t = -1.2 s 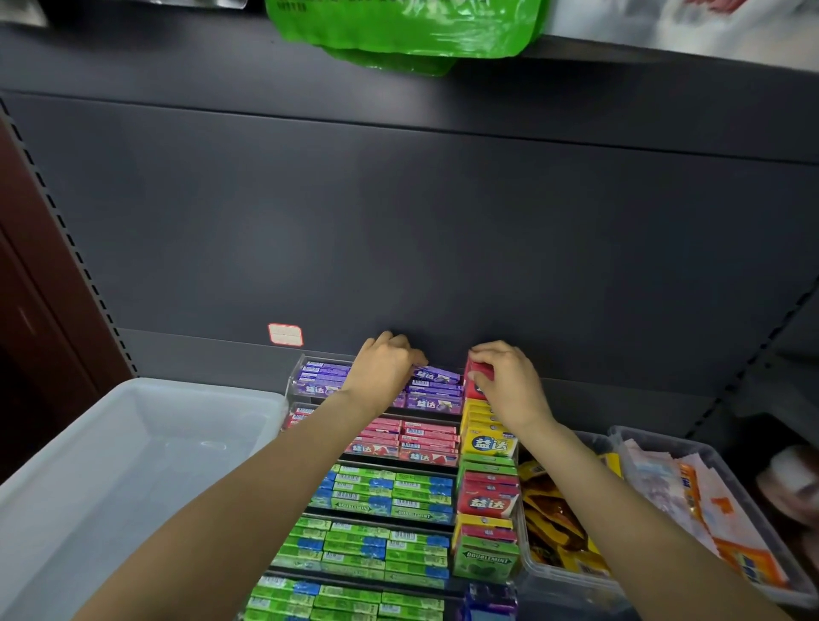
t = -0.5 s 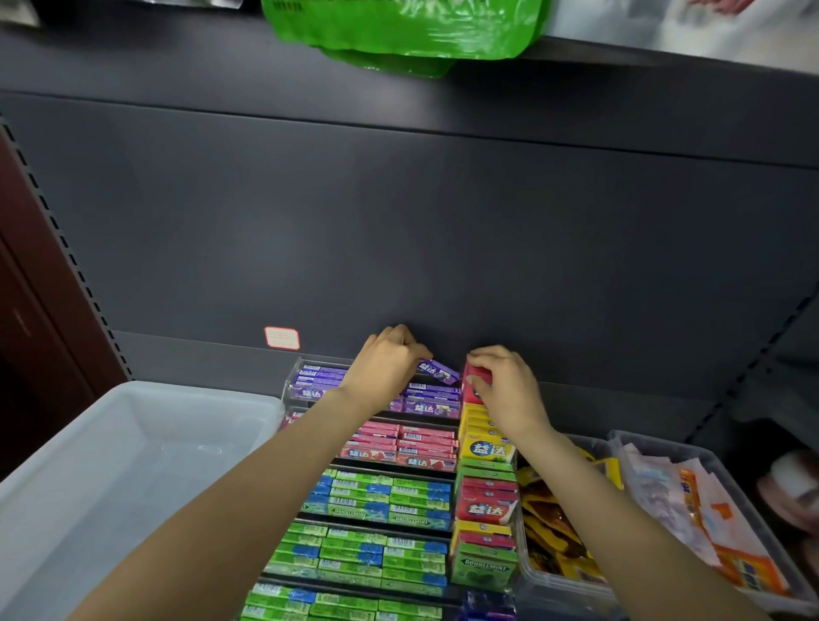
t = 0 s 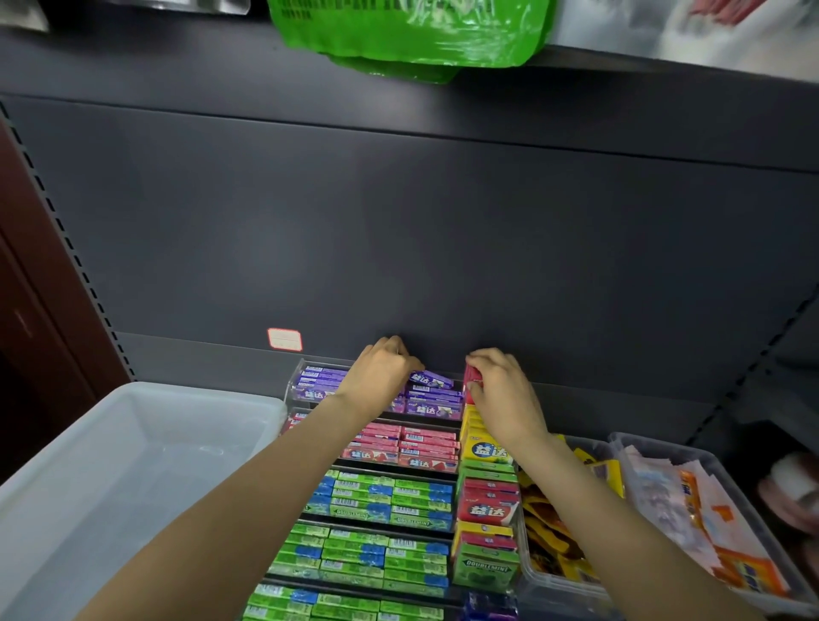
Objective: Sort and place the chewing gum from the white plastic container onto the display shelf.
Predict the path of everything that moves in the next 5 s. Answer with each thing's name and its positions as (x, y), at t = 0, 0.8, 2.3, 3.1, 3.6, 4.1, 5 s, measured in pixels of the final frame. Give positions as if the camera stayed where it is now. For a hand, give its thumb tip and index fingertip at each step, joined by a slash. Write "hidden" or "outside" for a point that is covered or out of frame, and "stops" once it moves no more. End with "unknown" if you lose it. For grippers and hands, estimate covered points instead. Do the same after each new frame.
pink-red gum box: hidden hidden hidden hidden outside outside (61, 573)
left hand: (403, 365)/(425, 350) (392, 368)/(406, 361) (399, 382)/(428, 375) (397, 392)/(411, 366) (242, 446)/(250, 434) outside/(156, 557) (152, 504)/(159, 489)
right hand: (471, 374)/(468, 346) (419, 410)/(418, 374) (413, 426)/(414, 376) (410, 426)/(417, 378) (284, 471)/(286, 443) (142, 620)/(218, 516) (166, 585)/(218, 490)

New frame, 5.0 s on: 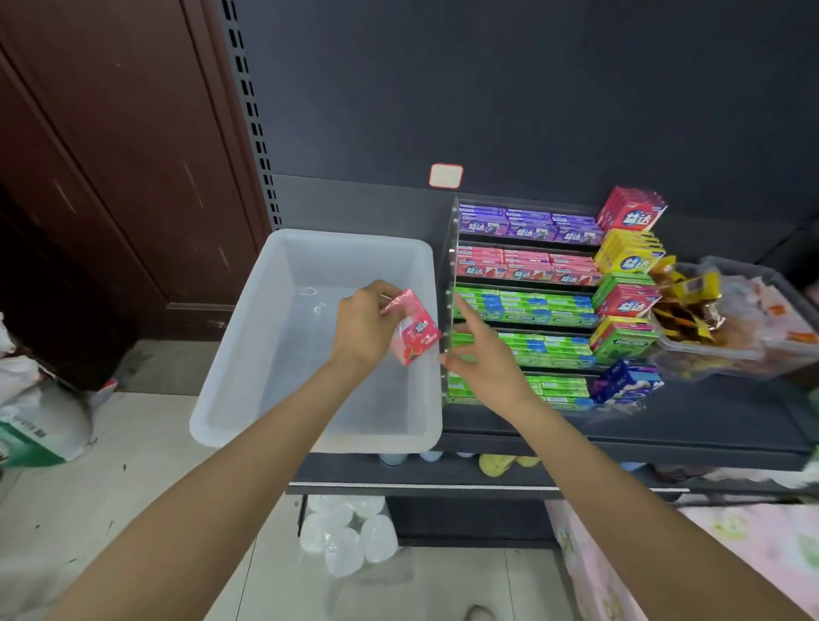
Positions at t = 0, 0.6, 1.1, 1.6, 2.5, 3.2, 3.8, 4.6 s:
pink-red gum box: (412, 327) (653, 311) (716, 309) (671, 329) (665, 342) (654, 347) (645, 347) (657, 357)
left hand: (404, 301)/(398, 293) (617, 275)/(607, 301) (661, 316)/(657, 310) (639, 317)/(638, 303) (650, 335)/(649, 324) (628, 339)/(628, 320) (622, 330)/(618, 314) (648, 324)/(636, 303)
right hand: (438, 352)/(457, 288) (652, 314)/(644, 306) (701, 322)/(694, 314) (665, 341)/(655, 309) (661, 334)/(648, 317) (654, 339)/(652, 327) (650, 342)/(641, 314) (672, 339)/(662, 313)

